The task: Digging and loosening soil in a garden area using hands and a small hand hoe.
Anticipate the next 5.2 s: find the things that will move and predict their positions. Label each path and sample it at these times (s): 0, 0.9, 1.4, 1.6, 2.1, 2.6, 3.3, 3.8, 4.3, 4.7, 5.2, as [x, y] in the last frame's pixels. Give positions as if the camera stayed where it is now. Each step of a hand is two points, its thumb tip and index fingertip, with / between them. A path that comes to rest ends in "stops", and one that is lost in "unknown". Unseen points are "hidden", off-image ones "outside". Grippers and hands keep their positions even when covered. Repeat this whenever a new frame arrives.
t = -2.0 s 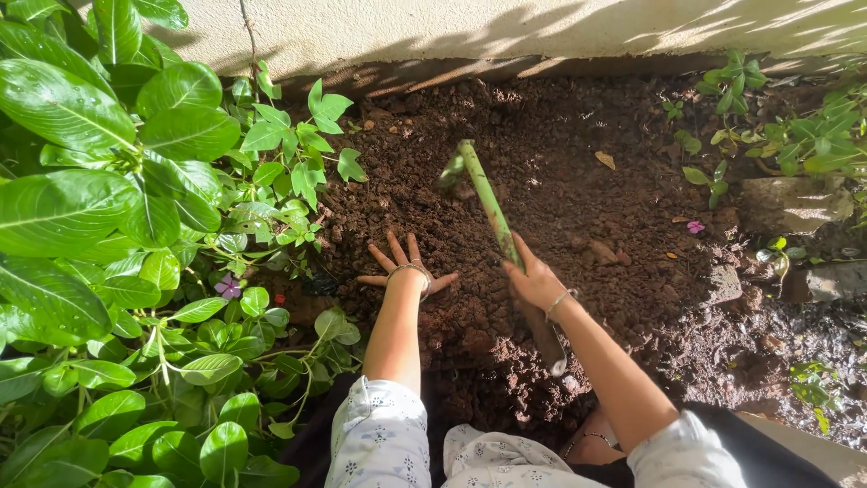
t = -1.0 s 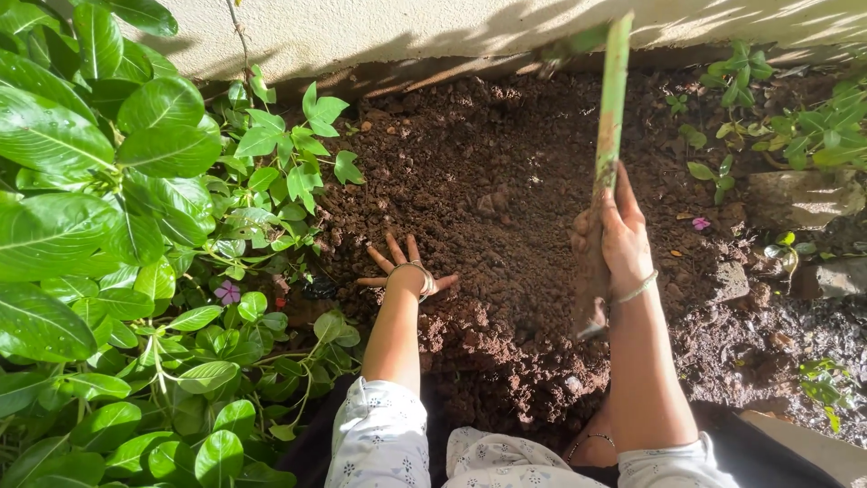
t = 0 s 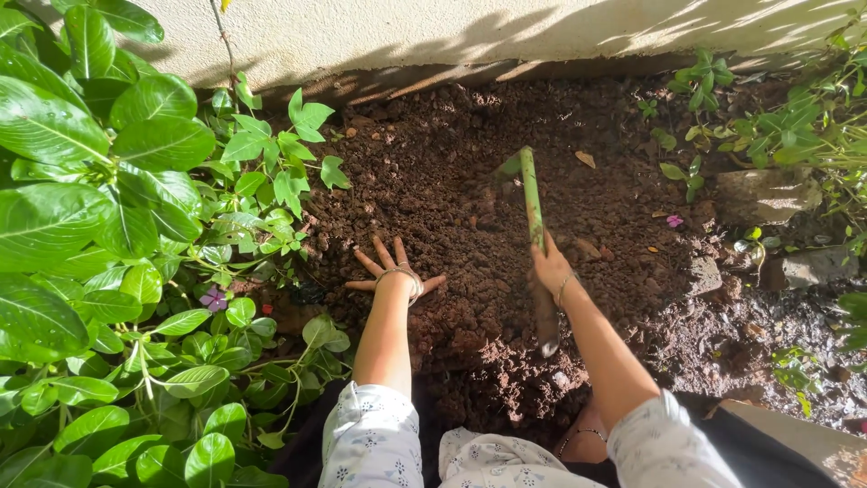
small green hand hoe: [536, 237] [589, 233] [547, 228] [581, 227] [573, 239] [727, 132] [691, 267] [636, 220] [714, 223] [637, 216] [690, 253]
left hand: [448, 281]/[397, 238] [443, 284]/[393, 241] [446, 284]/[394, 243] [445, 287]/[394, 242] [446, 290]/[394, 245] [444, 287]/[395, 241] [438, 285]/[390, 241] [428, 284]/[382, 241] [431, 284]/[384, 242] [427, 287]/[383, 244] [436, 288]/[386, 243]
right hand: [538, 244]/[548, 227] [590, 228]/[585, 214] [542, 234]/[558, 215] [583, 219]/[573, 215] [570, 240]/[588, 212] [710, 158]/[728, 110] [688, 287]/[685, 254] [626, 225]/[633, 228] [703, 244]/[695, 227] [641, 223]/[642, 224] [706, 282]/[686, 265]

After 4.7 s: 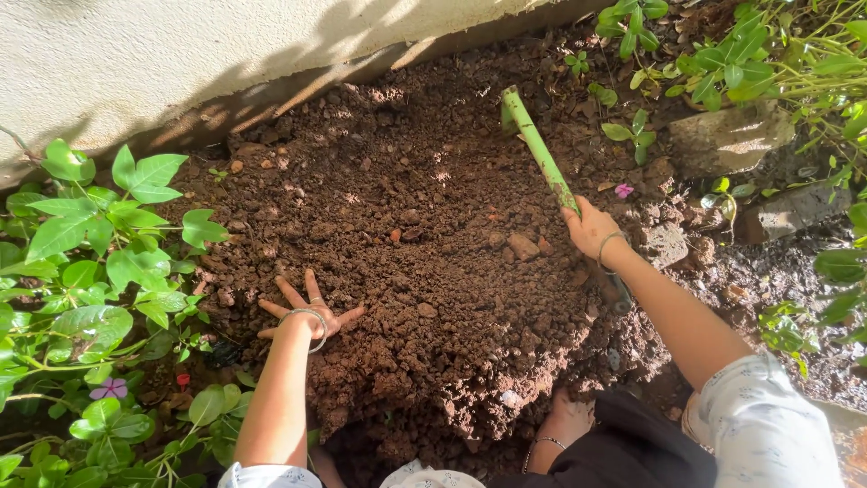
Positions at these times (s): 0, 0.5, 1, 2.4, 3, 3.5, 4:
small green hand hoe: [564, 194] [598, 242] [544, 220] [620, 138] [592, 161] [542, 266] [560, 232]
right hand: [567, 202]/[572, 200] [616, 276]/[599, 254] [546, 221]/[551, 221] [607, 196]/[590, 208] [594, 188]/[573, 220] [558, 253]/[547, 283] [561, 231]/[565, 252]

